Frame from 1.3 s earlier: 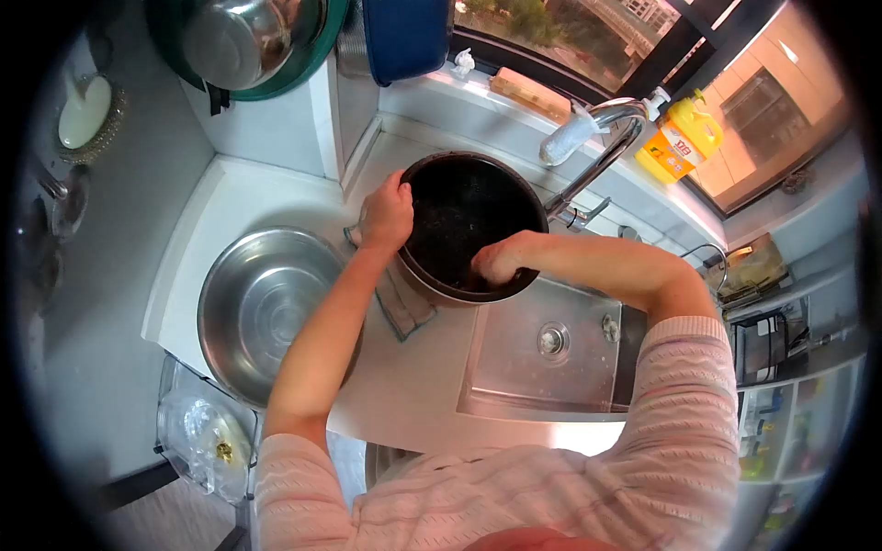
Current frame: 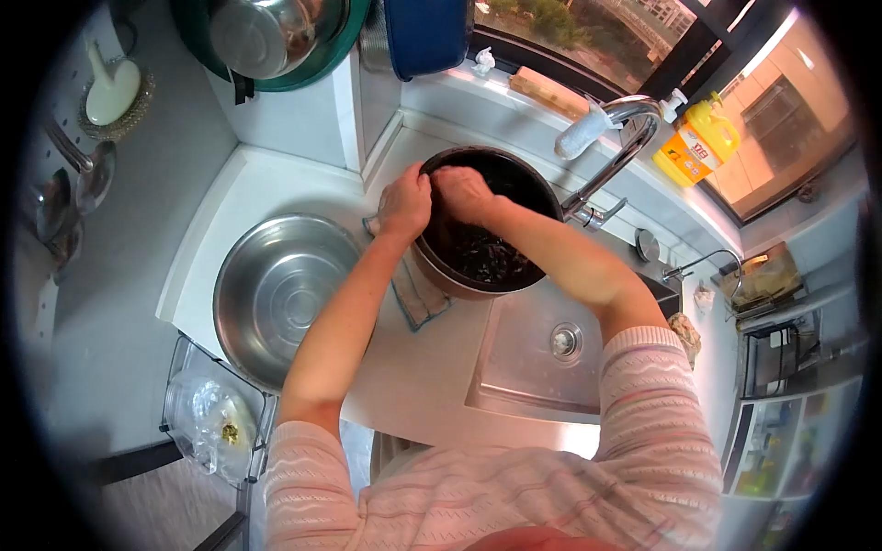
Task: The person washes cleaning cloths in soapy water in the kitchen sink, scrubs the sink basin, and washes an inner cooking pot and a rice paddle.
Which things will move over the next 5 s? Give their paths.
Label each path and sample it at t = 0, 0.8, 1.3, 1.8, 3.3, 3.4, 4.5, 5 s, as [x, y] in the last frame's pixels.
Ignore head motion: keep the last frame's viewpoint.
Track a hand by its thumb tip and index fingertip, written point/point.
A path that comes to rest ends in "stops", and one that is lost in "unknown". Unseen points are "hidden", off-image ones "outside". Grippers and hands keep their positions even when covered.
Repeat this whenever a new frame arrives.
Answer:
tan cleaning cloth: hidden [447, 241] [450, 187] hidden [632, 269] [588, 297] hidden hidden
left hand: [422, 174]/[418, 163] [423, 178]/[420, 166] [423, 176]/[422, 165] [422, 174]/[419, 166] [612, 295]/[608, 276] [582, 306]/[582, 291] [559, 363]/[563, 354] [535, 364]/[535, 357]
right hand: [440, 191]/[439, 188] [442, 249]/[438, 245] [433, 195]/[430, 192] [475, 280]/[467, 276] [658, 278]/[642, 259] [618, 320]/[616, 286] [557, 350]/[554, 338] [537, 373]/[539, 371]

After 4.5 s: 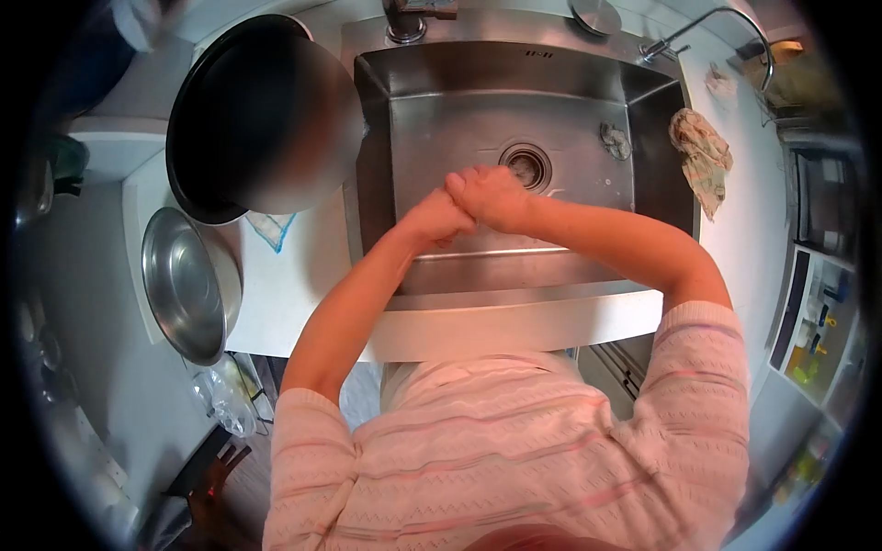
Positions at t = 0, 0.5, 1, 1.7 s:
black inner cooking pot: [262, 120] [262, 120] [262, 112] [291, 119]
tan cleaning cloth: hidden hidden [361, 140] [390, 158]
left hand: [469, 227]/[473, 211] [453, 228]/[452, 218] [170, 121]/[168, 105] [179, 128]/[179, 107]
right hand: [466, 206]/[457, 189] [455, 241]/[459, 236] [327, 168]/[334, 170] [359, 185]/[365, 167]

